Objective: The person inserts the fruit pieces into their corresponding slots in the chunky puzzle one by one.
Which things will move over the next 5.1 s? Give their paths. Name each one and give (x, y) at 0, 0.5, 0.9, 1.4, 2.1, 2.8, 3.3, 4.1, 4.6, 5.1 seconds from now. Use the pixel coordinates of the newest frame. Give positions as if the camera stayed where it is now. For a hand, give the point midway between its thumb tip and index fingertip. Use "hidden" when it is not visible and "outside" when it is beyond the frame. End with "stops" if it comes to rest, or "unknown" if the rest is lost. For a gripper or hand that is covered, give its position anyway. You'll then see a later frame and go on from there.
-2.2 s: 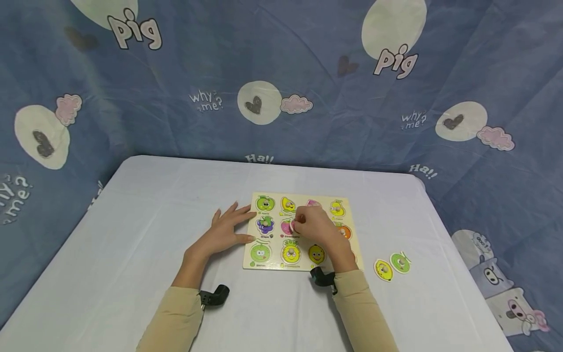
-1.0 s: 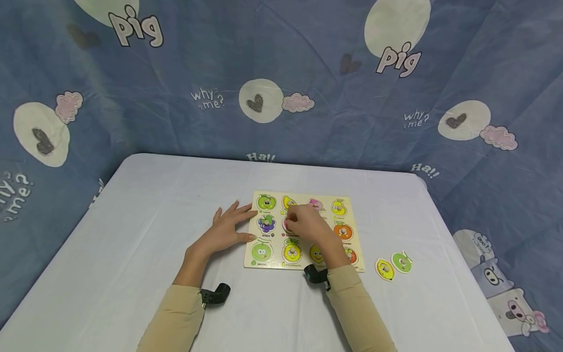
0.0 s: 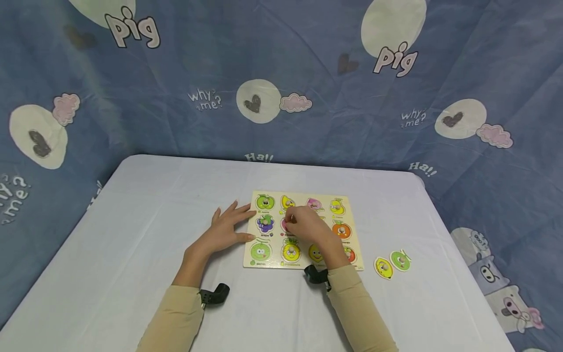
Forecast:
right hand: (277, 224) (283, 222) (289, 220) (297, 220) (306, 224) (318, 225) (325, 227) (346, 229) (359, 233) (371, 237)

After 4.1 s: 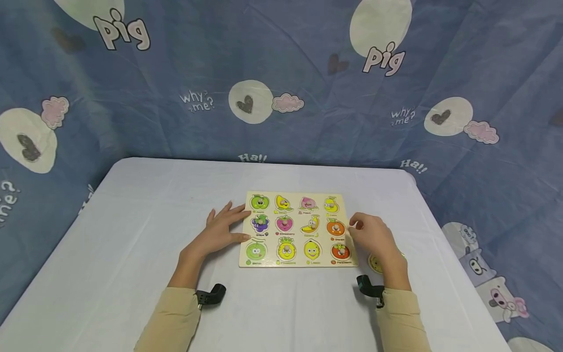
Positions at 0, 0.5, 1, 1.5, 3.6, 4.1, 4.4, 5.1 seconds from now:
green melon puzzle piece: (394, 256) (394, 256) (394, 256) (394, 256) (377, 249) (368, 245) (361, 243) (344, 237)
right hand: (340, 226) (353, 230) (364, 234) (375, 242) (369, 247) (359, 244) (351, 242) (336, 236)

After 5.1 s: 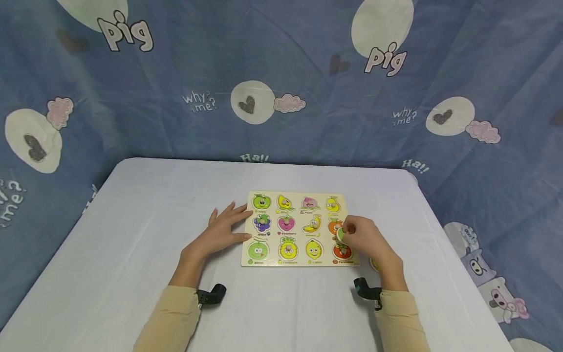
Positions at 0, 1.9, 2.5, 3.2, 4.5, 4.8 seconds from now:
green melon puzzle piece: (345, 237) (300, 240) (287, 243) (268, 247) (257, 251) (257, 250)
right hand: (337, 236) (294, 240) (281, 242) (262, 245) (248, 249) (248, 250)

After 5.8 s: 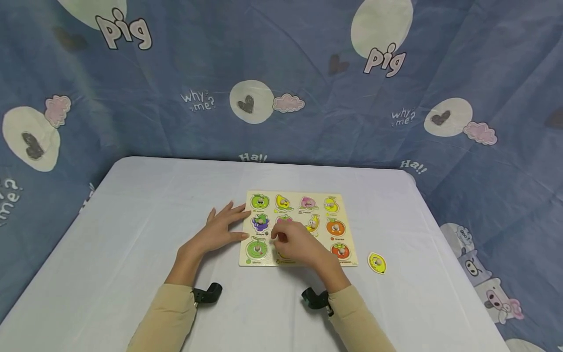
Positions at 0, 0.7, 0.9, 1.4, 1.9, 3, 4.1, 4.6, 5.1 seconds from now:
right hand: (265, 240) (288, 234) (294, 233) (310, 233) (320, 234) (343, 239) (361, 252) (367, 258) (367, 260)

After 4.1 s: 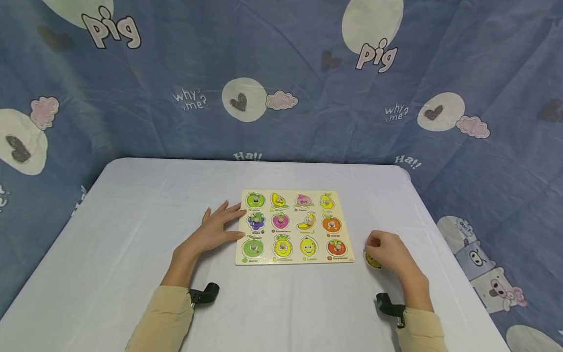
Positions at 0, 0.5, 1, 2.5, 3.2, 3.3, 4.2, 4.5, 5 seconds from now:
yellow lemon puzzle piece: (373, 259) (374, 259) (374, 259) (367, 250) (362, 247) (362, 247) (352, 244) (346, 243) (340, 242)
right hand: (357, 248) (363, 254) (364, 257) (359, 248) (352, 246) (351, 246) (343, 243) (339, 243) (332, 242)

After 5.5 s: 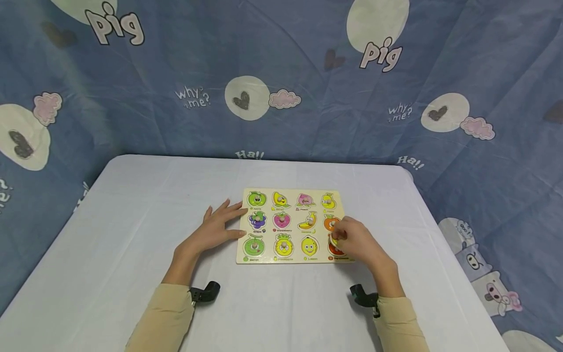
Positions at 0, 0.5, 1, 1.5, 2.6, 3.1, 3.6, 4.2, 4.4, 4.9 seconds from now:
yellow lemon puzzle piece: (337, 242) (328, 242) (319, 244) (316, 244) (310, 246) stops
right hand: (328, 241) (321, 242) (312, 244) (309, 246) (301, 247) stops

